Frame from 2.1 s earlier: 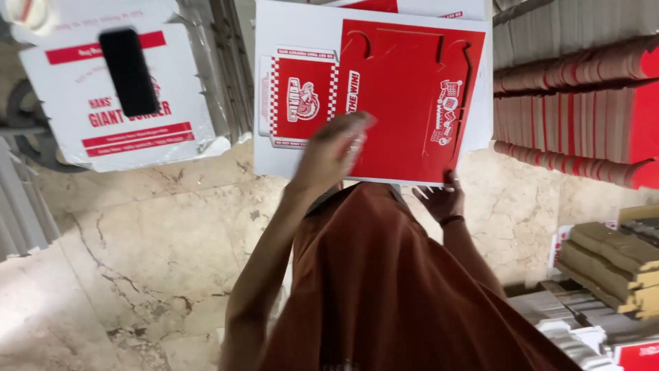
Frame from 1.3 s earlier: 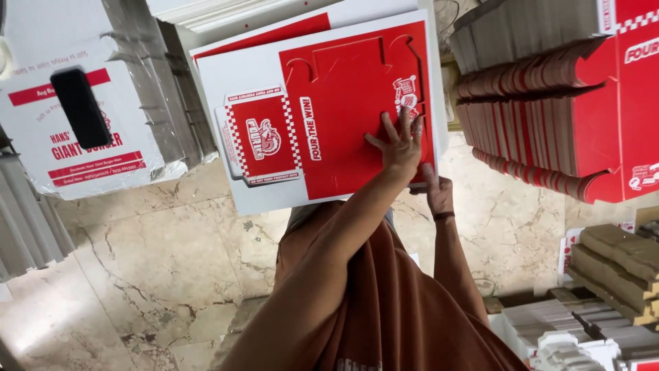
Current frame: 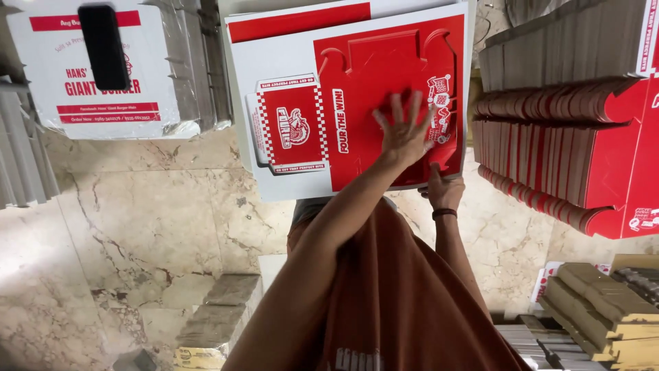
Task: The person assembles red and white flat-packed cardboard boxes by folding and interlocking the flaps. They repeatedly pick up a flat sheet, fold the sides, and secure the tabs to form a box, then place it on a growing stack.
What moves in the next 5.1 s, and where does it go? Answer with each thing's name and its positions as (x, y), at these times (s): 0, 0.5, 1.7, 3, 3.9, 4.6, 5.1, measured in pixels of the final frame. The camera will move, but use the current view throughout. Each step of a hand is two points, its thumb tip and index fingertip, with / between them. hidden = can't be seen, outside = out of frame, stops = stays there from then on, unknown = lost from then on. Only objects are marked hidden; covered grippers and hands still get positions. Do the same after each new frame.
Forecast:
bundle of red die-cut box blanks: (362, 111) (363, 116) (361, 125) (366, 114) stops
red and white cardboard offcut frames: (352, 105) (355, 111) (342, 121) (354, 117) (349, 107) (351, 112) (343, 117)
left hand: (423, 153)/(435, 120) (427, 143)/(429, 98) (341, 169)/(353, 117) (251, 156)/(250, 160) (175, 89)/(175, 87) (249, 140)/(249, 140) (227, 139)/(231, 143)
right hand: (433, 165)/(432, 171) (439, 168)/(439, 175) (342, 175)/(347, 174) (436, 99)/(456, 100) (483, 45)/(504, 68) (443, 97)/(462, 84) (455, 97)/(463, 97)

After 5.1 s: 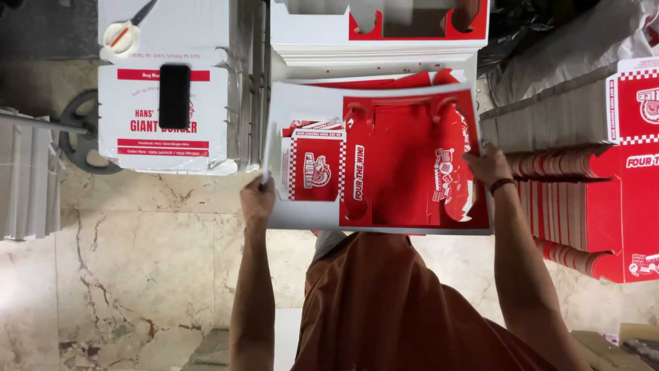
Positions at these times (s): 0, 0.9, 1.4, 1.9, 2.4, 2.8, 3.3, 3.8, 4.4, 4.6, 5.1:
red and white cardboard offcut frames: (377, 160) (381, 162) (389, 167) (400, 99) outside outside outside outside stops
left hand: (268, 175)/(270, 179) (281, 183)/(280, 183) (283, 181)/(280, 183) (249, 116)/(242, 103) outside outside (292, 41)/outside (320, 55)/outside (329, 194)/(302, 170) (330, 192)/(302, 171) (321, 188)/(294, 173)
right hand: (468, 151)/(473, 152) (459, 157)/(469, 160) (472, 154)/(481, 153) (511, 72)/(517, 67) outside outside (460, 57)/(467, 40) (483, 65)/(502, 39) (459, 143)/(477, 137) (477, 138)/(478, 141) (456, 164)/(465, 156)

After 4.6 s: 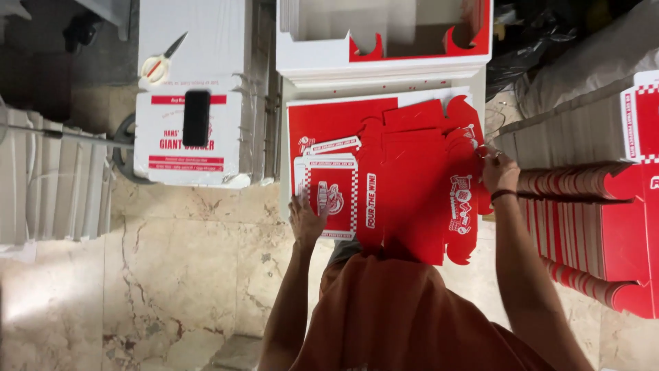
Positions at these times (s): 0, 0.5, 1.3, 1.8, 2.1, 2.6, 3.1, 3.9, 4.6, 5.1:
bundle of red die-cut box blanks: (391, 191) (387, 193) (377, 195) (368, 208) (389, 182) (368, 178) (371, 147) outside outside outside
left hand: (330, 209)/(304, 188) (321, 205)/(296, 190) (307, 194)/(284, 176) (286, 196)/(286, 193) (270, 192)/(273, 183) (275, 166)/(277, 151) (272, 148)/(270, 127) outside (618, 94)/outside (588, 93)/(657, 53)
right hand: (483, 156)/(486, 160) (462, 183)/(472, 175) (439, 186)/(458, 172) (432, 209)/(433, 203) (466, 213)/(472, 204) (445, 211)/(447, 200) (442, 195)/(452, 186) outside outside outside

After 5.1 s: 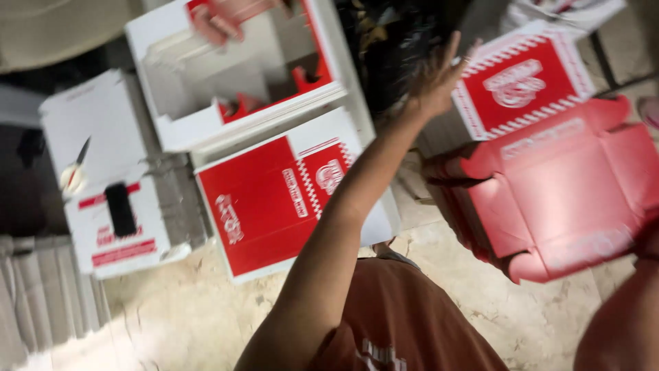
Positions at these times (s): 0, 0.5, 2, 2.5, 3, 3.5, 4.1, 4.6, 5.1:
bundle of red and white printed cardboard sheets: (288, 196) (288, 196) (288, 204) (286, 204) (295, 199) (302, 230) (260, 248) (240, 229) (226, 240)
left hand: (440, 96)/(471, 53) (263, 281)/(228, 256) (225, 277)/(222, 261) (223, 277)/(222, 261) (234, 267)/(234, 256) (235, 294)/(236, 280) (135, 318)/(158, 298) (72, 262)/(107, 242) (87, 288)/(133, 269)

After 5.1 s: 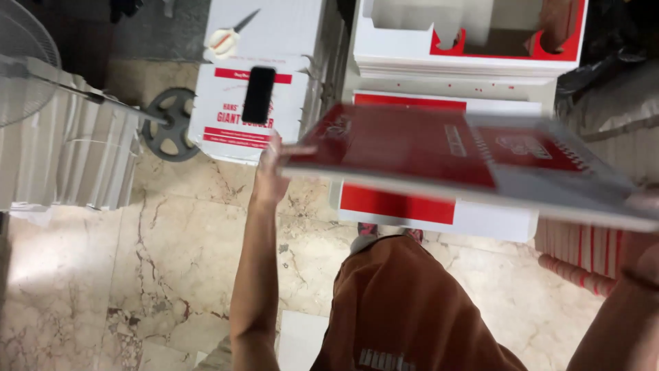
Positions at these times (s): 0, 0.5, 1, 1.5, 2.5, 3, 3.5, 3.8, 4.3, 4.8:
bundle of red and white printed cardboard sheets: (463, 157) (419, 188) (421, 186) (418, 185) (421, 182) (420, 180) (423, 183) (432, 185) (435, 182) (442, 185)
left hand: (278, 142)/(309, 147) (330, 225)/(322, 207) (335, 222)/(328, 203) (459, 218)/(454, 181) (461, 210)/(484, 178) (437, 223)/(466, 202) (426, 239)/(458, 215) (440, 238)/(468, 211) (417, 240)/(443, 210) (418, 233)/(437, 207)
right hand: outside/(634, 158) (502, 255)/(499, 250) (492, 236)/(489, 244) (486, 245)/(488, 249) (482, 142)/(493, 160) (555, 261)/(534, 260) (443, 241)/(436, 241) (450, 235)/(441, 247) (445, 234)/(439, 249) (454, 231)/(454, 237)

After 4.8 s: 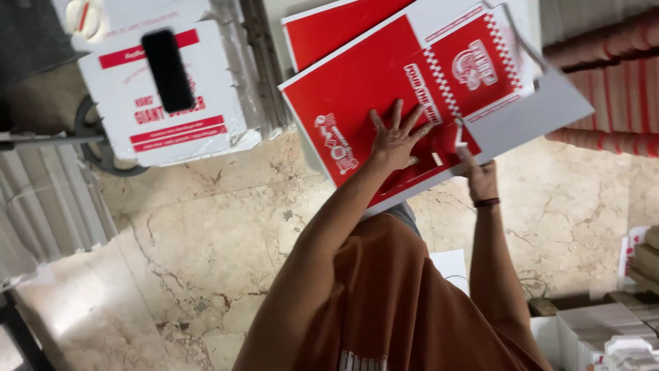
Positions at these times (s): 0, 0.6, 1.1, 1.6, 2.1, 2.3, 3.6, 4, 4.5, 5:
bundle of red and white printed cardboard sheets: (427, 95) (420, 98) (420, 100) (423, 96) (431, 127) (415, 135) (399, 98) (410, 94) (410, 89) (416, 85)
left hand: (417, 160)/(429, 122) (367, 184)/(388, 141) (347, 157)/(375, 126) (361, 129)/(369, 100) (346, 168)/(331, 152) (372, 215)/(374, 220) (494, 143)/(497, 97) (488, 135)/(498, 99) (483, 140)/(503, 110) (487, 139)/(507, 108)
right hand: (457, 144)/(457, 149) (385, 191)/(388, 189) (378, 196)/(379, 196) (364, 210)/(377, 211) (444, 192)/(451, 201) (486, 161)/(492, 164) (517, 136)/(494, 147) (518, 137)/(506, 148) (500, 131)/(502, 148) (512, 134)/(515, 157)

